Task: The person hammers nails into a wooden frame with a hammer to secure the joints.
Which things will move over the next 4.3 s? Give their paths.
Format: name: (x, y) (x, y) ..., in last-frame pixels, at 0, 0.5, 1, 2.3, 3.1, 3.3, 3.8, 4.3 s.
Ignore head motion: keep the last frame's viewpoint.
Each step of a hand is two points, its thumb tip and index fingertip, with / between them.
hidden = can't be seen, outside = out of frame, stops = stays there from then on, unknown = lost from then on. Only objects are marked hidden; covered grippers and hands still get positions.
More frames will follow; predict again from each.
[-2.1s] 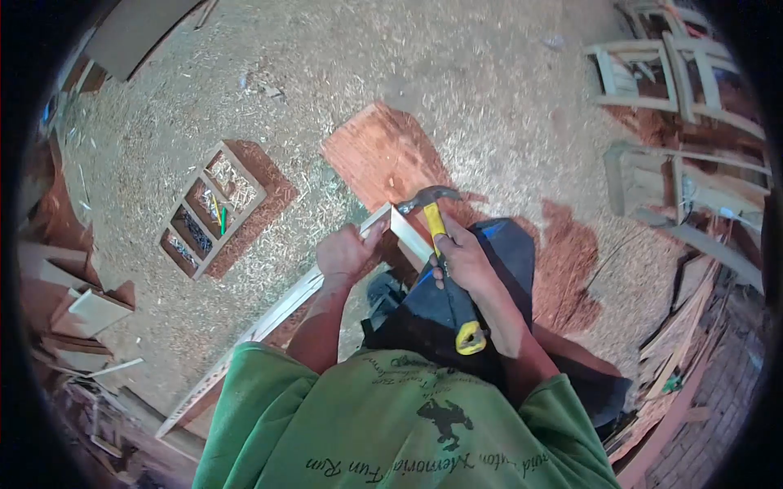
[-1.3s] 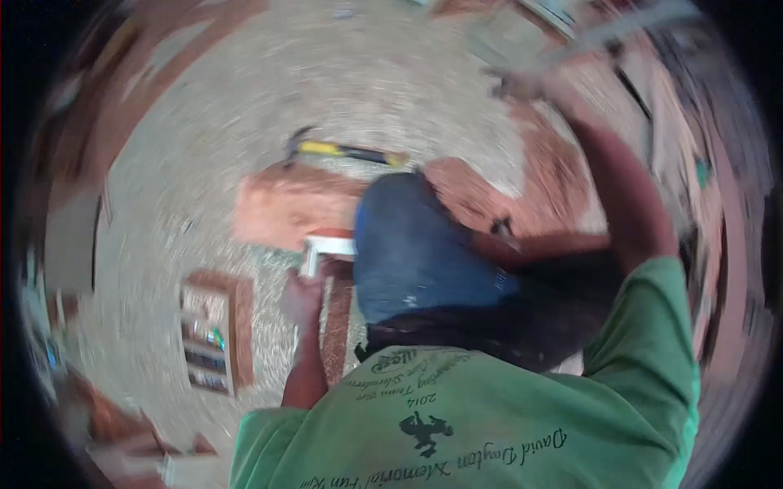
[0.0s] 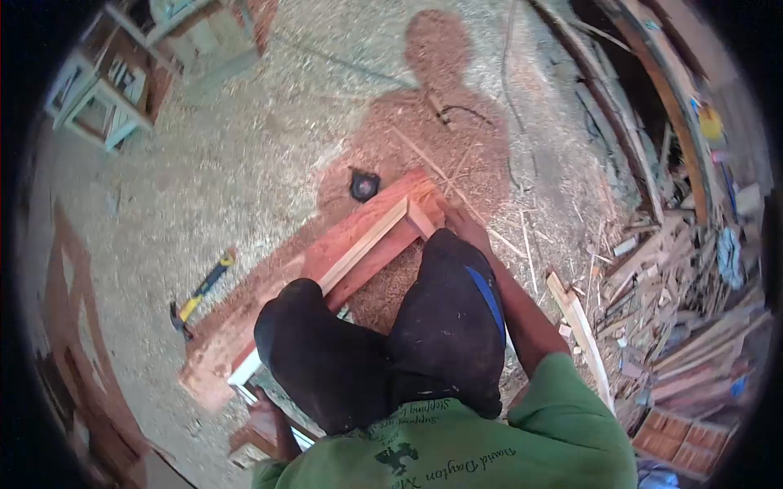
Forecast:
large rectangular wooden frame: (336, 271) (280, 331) (306, 418) (284, 282) (299, 271) (300, 274) (304, 283) (304, 293)
left hand: (258, 388)/(255, 398) (331, 467)/(337, 481) (381, 481)/(376, 475) (336, 475)/(339, 470) (389, 202)/(385, 196) (389, 202)/(386, 199) (391, 211)/(389, 206) (388, 218)/(387, 214)
right hand: (441, 238)/(446, 206) (388, 237)/(383, 211) (386, 257)/(373, 237) (381, 229)/(380, 201) (406, 239)/(404, 207) (407, 241)/(403, 209) (407, 248)/(404, 216) (408, 257)/(403, 224)

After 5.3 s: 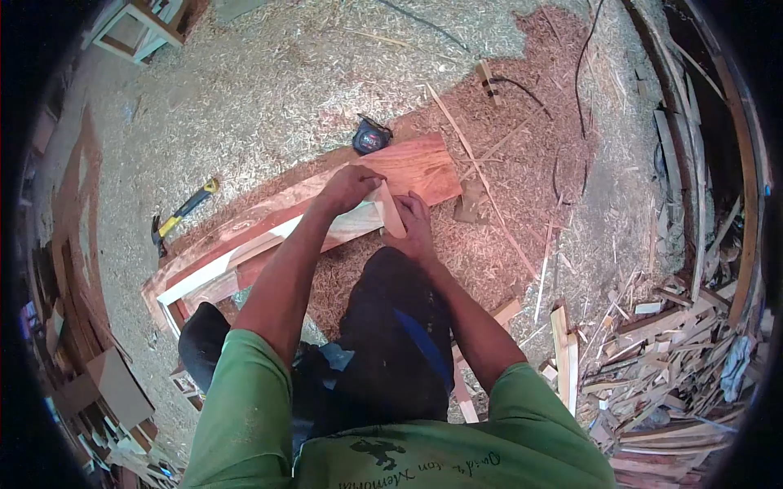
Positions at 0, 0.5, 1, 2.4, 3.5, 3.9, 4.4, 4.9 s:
yellow and black claw hammer: (181, 213) (181, 213) (181, 213) (181, 213) (252, 121) (405, 200) hidden hidden
large rectangular wooden frame: (259, 244) (264, 242) (259, 245) (164, 310) stops
left hand: (378, 182)/(382, 180) (378, 180)/(380, 179) (382, 183)/(382, 182) (219, 415)/(220, 416) (178, 426)/(175, 416) (175, 418)/(171, 413) (212, 423)/(213, 426) (211, 429)/(211, 429)
right hand: (385, 235)/(390, 198) (385, 237)/(391, 197) (384, 237)/(390, 198) (322, 135)/(335, 104) (254, 158)/(271, 125) (397, 226)/(412, 223) (393, 261)/(407, 261) (393, 268)/(405, 268)

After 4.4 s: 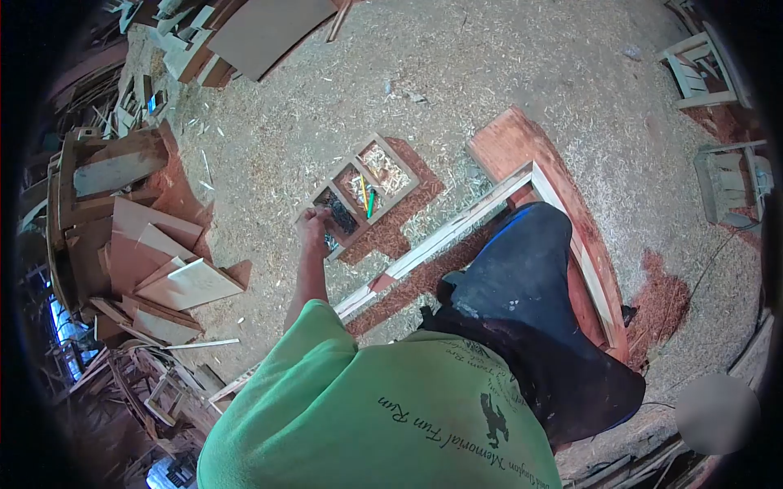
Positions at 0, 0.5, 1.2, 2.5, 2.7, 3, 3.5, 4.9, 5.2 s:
yellow and black claw hammer: hidden hidden hidden hidden (567, 422) (570, 449) (599, 423) (622, 373) (626, 378)
left hand: (325, 209)/(320, 211) (321, 213)/(319, 212) (327, 199)/(325, 204) (599, 222)/(591, 219) (595, 231)/(590, 222) (592, 233)/(589, 224) (590, 238)/(586, 228) (615, 333)/(612, 330) (618, 335)/(614, 334)
right hand: (595, 385)/(591, 388) (591, 386)/(587, 388) (584, 387)/(581, 389) (574, 418)/(568, 417) (555, 431)/(549, 430) (559, 444)/(556, 443) (588, 426)/(585, 425) (620, 380)/(627, 372) (626, 375)/(634, 364)

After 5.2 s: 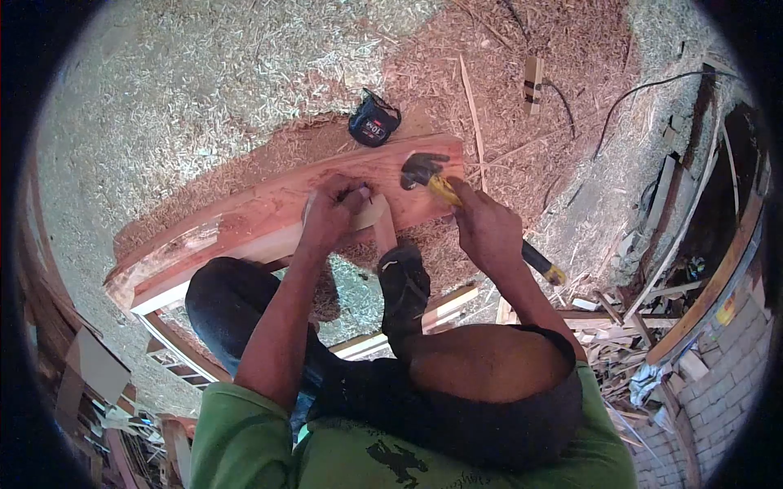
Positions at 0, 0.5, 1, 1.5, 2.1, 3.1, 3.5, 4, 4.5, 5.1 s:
yellow and black claw hammer: (467, 209) (417, 118) (428, 158) (441, 127) (471, 197) (444, 238) (442, 241) (442, 235) (427, 132) (409, 169)
left hand: (363, 192)/(362, 192) (364, 193)/(363, 191) (366, 194)/(361, 192) (351, 204)/(341, 195) (355, 220)/(333, 204) (370, 224)/(340, 200) (373, 224)/(340, 199) (372, 222)/(341, 196) stops
right hand: (459, 211)/(453, 178) (411, 133)/(390, 86) (410, 153)/(387, 117) (434, 128)/(423, 88) (456, 196)/(457, 164) (441, 246)/(444, 216) (433, 251)/(436, 224) (437, 245)/(439, 212) (413, 147)/(389, 104) (417, 161)/(411, 133)

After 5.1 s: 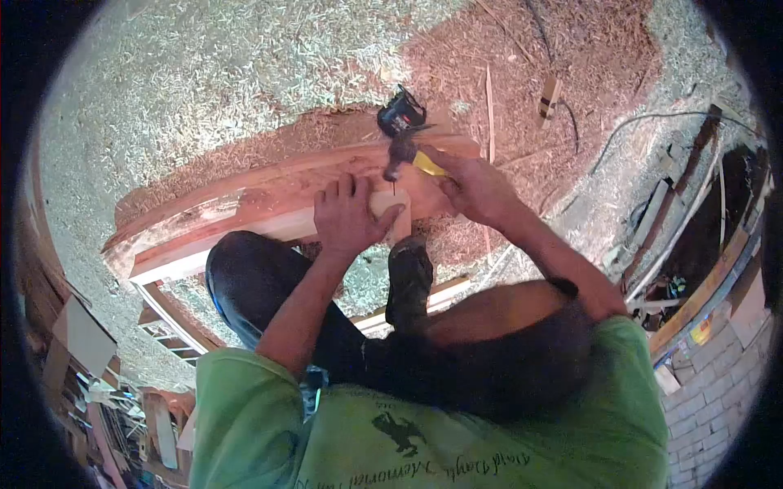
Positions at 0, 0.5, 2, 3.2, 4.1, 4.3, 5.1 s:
yellow and black claw hammer: (439, 169) (455, 225) (449, 230) (449, 230) (464, 217) (454, 212) (440, 179)
right hand: (449, 162)/(445, 136) (455, 236)/(457, 208) (446, 243)/(451, 215) (447, 243)/(452, 214) (455, 227)/(461, 201) (452, 225)/(454, 193) (446, 174)/(440, 135)

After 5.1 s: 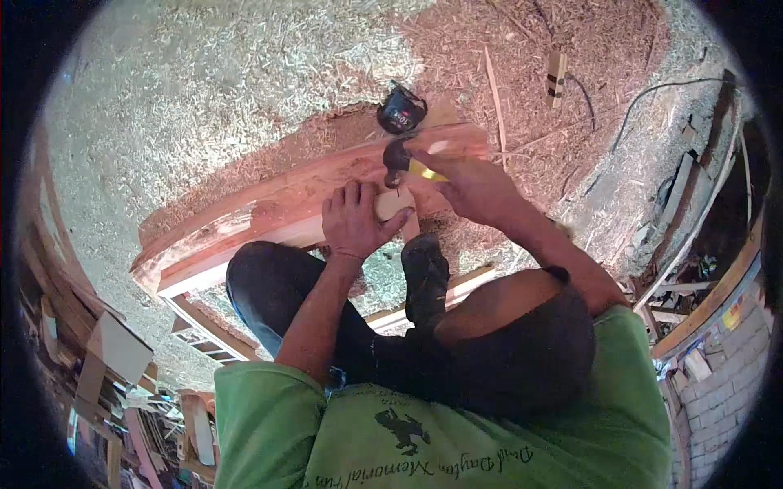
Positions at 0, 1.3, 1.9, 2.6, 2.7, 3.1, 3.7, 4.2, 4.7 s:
yellow and black claw hammer: (438, 176) (470, 251) (473, 271) (509, 245) (519, 247) (504, 238) (483, 238) (554, 263) (479, 228)
left hand: (406, 209)/(372, 186) (424, 171)/(436, 160) (436, 204)/(437, 198) (436, 204)/(439, 202) (435, 204)/(439, 202) (430, 201)/(432, 199) (424, 200)/(425, 198) unknown
right hand: (444, 169)/(433, 129) (463, 258)/(476, 233) (467, 272)/(485, 254) (501, 249)/(523, 230) (510, 247)/(533, 230) (492, 242)/(510, 220) (476, 241)/(493, 218) (551, 248)/(557, 242) (485, 242)/(492, 232)

